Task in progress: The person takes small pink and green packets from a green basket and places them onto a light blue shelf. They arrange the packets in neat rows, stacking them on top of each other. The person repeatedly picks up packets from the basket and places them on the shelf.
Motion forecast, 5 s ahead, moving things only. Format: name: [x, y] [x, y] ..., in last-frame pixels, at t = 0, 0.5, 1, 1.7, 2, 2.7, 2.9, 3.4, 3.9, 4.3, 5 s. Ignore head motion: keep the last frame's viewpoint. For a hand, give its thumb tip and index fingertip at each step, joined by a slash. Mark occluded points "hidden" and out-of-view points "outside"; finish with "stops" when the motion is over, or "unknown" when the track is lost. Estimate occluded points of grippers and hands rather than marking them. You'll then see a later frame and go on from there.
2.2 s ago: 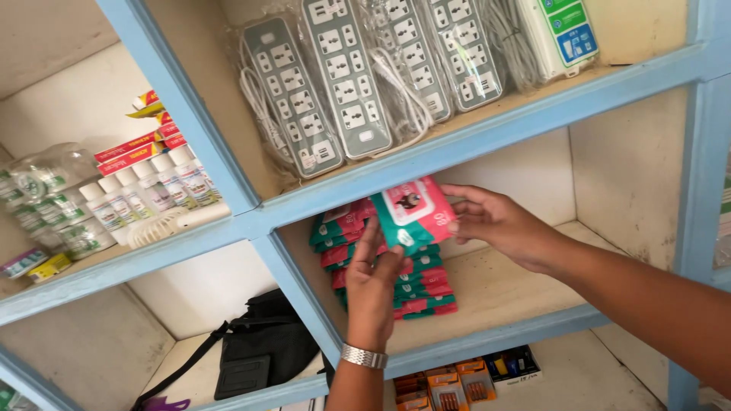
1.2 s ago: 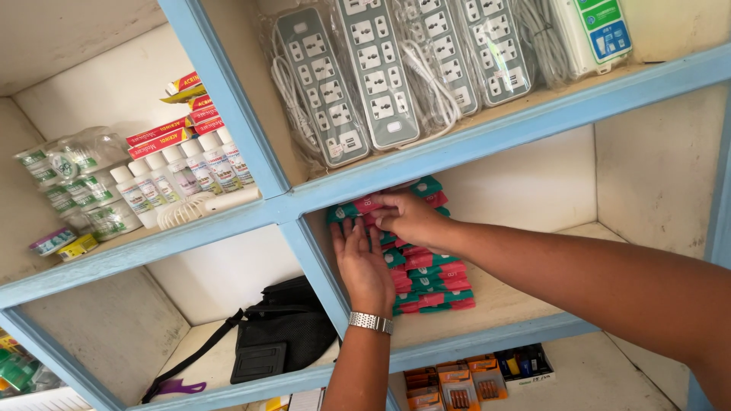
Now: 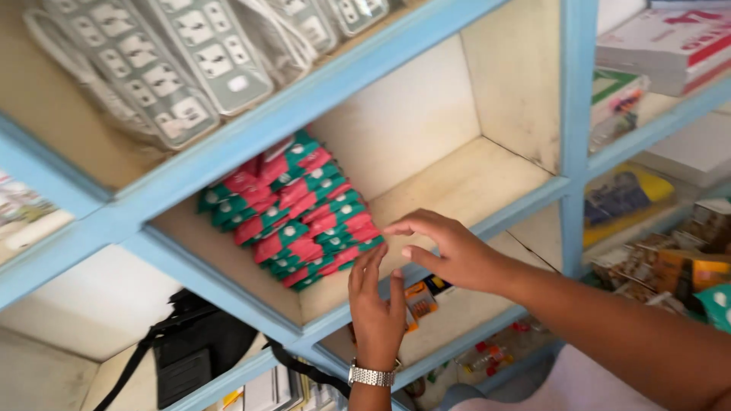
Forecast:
pink and green wipes packet: hidden outside outside outside outside outside outside [696, 361] [605, 356] [564, 363] [560, 368]
left hand: [396, 273]/[384, 246] [415, 296]/[390, 267] [443, 294]/[409, 271] [675, 346]/[664, 317] outside outside outside [669, 301]/[668, 297] [573, 340]/[568, 324] [537, 349]/[531, 335] [557, 376]/[554, 365]
right hand: [405, 254]/[386, 230] [486, 317]/[471, 285] [591, 409]/[589, 409] outside outside outside outside outside [661, 343]/[659, 339] [629, 355]/[610, 342] [605, 372]/[593, 358]

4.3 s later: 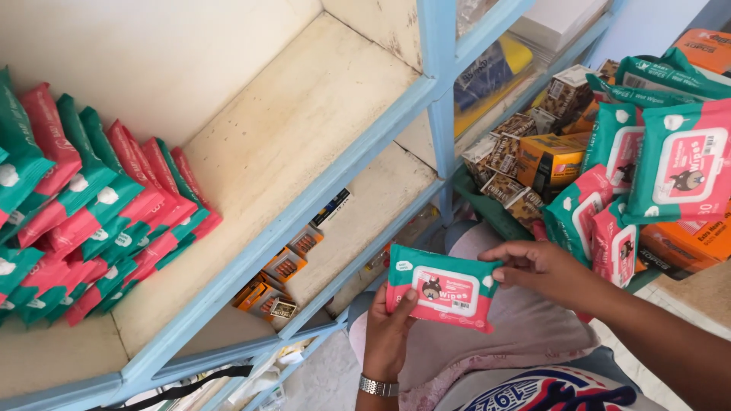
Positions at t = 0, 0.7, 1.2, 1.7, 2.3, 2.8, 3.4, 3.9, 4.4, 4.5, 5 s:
pink and green wipes packet: [443, 289] [443, 287] [432, 265] [379, 236] [289, 206] [264, 186] [241, 179] [235, 180] stops
left hand: [410, 292]/[407, 274] [436, 306]/[436, 289] [446, 328]/[399, 272] [385, 312]/[337, 263] [276, 265]/[257, 251] [250, 247]/[249, 233] [245, 246]/[226, 227] [249, 241]/[223, 224] [254, 240]/[227, 223] [256, 239]/[231, 222] [255, 253]/[243, 228]
right hand: [497, 276]/[481, 263] [478, 293]/[469, 277] [491, 292]/[481, 275] [450, 282]/[439, 265] [334, 211]/[316, 202] [313, 184]/[296, 186] [299, 198]/[270, 181] [291, 207]/[277, 195] [286, 206]/[271, 186] [289, 209]/[275, 186] [311, 223]/[295, 196]

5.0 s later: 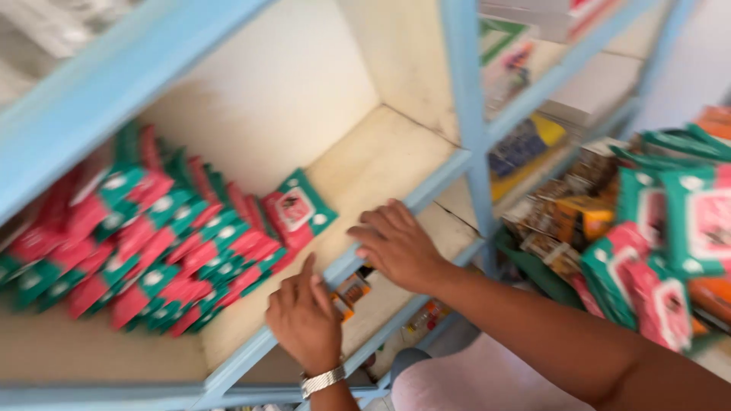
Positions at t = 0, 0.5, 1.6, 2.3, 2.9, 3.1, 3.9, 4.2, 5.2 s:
pink and green wipes packet: [661, 304] [661, 304] [663, 326] [621, 326] [543, 296] [537, 297] [485, 279] [406, 254] [323, 228]
left hand: [317, 275]/[309, 254] [423, 298]/[413, 280] [676, 345]/[636, 319] [619, 330]/[611, 315] [533, 300]/[534, 286] [569, 333]/[535, 290] [505, 340]/[455, 283] [421, 312]/[373, 268] [319, 260]/[293, 240]
right hand: [361, 254]/[351, 231] [510, 294]/[497, 268] [648, 301]/[641, 292] [623, 298]/[612, 281] [621, 307]/[601, 292] [613, 309]/[613, 310] [564, 304]/[560, 298] [478, 273]/[476, 268] [359, 231]/[368, 230]

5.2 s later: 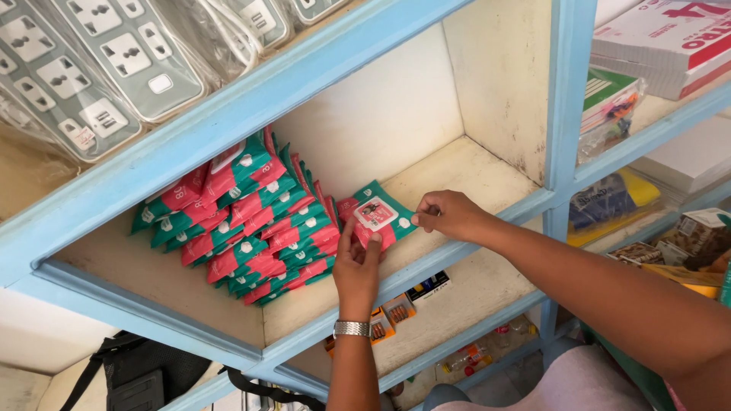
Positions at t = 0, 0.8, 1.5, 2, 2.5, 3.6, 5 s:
pink and green wipes packet: [378, 216] [366, 213] [361, 206] [363, 206] [371, 209] stops
pink and green wipes packet: [702, 317] [702, 317] [702, 317] [702, 317] [702, 317] [715, 360] [599, 329]
left hand: [376, 236]/[355, 216] [386, 238]/[378, 224] [391, 237]/[369, 219] [393, 233]/[373, 215] [380, 253]/[379, 220] [654, 361]/[636, 317] [550, 322]/[563, 317]
right hand: [413, 220]/[421, 222] [398, 220]/[406, 223] [396, 229]/[391, 207] [401, 220]/[394, 199] [439, 274]/[434, 235] [720, 355]/[681, 309] [664, 354]/[644, 327]

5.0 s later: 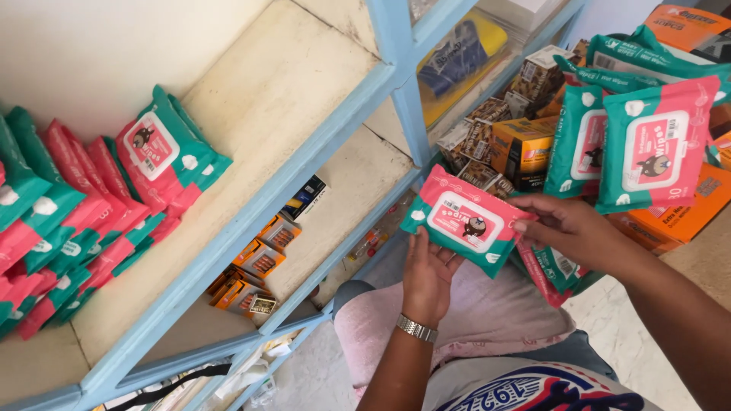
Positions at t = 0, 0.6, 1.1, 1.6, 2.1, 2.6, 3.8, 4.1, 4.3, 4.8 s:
pink and green wipes packet: [465, 221] [450, 230] [440, 224] [402, 218] [269, 183] [198, 170] [141, 168] stops
left hand: [418, 228]/[433, 217] [440, 242]/[433, 222] [436, 267]/[433, 249] [397, 283]/[371, 237] [282, 260]/[263, 233] [219, 228]/[195, 204] [202, 227]/[163, 207] [204, 225]/[156, 203] [208, 229]/[154, 206] [216, 224]/[148, 206]
right hand: [521, 230]/[505, 206] [504, 245]/[485, 234] [487, 243]/[473, 234] [463, 250]/[446, 218] [355, 217]/[334, 172] [268, 190]/[246, 160] [241, 211]/[199, 178] [250, 217]/[191, 176] [246, 215]/[196, 164] [253, 218]/[192, 165]

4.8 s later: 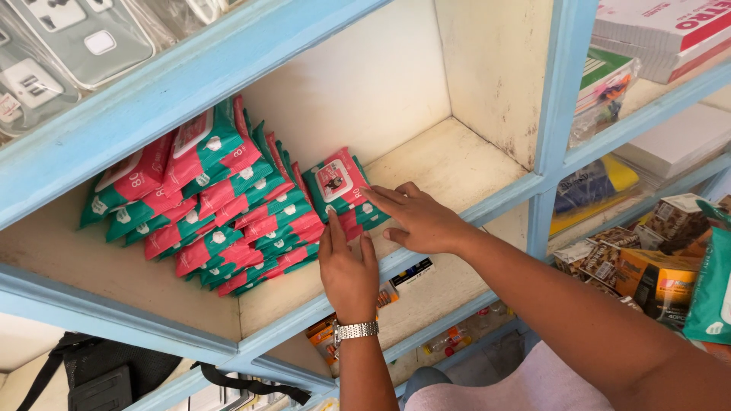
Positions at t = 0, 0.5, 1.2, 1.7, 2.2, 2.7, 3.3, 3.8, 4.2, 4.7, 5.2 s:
pink and green wipes packet: outside outside outside outside outside [716, 318] [675, 340] [596, 312] [519, 278] [397, 218] [345, 192]
left hand: [366, 234]/[329, 208] [371, 234]/[341, 205] [408, 274]/[377, 253] [574, 334]/[564, 290] outside/[720, 316] [719, 360]/[707, 339] [657, 360]/[661, 349] [587, 354]/[583, 326] [515, 343]/[480, 299] [397, 276]/[369, 247] [368, 256]/[351, 233]
right hand: [387, 239]/[362, 189] [389, 228]/[378, 183] [480, 317]/[472, 271] [713, 334]/[721, 289] outside outside outside/[707, 328] [652, 366]/[629, 337] [579, 341]/[564, 295] [449, 258]/[432, 221] [387, 208]/[382, 199]

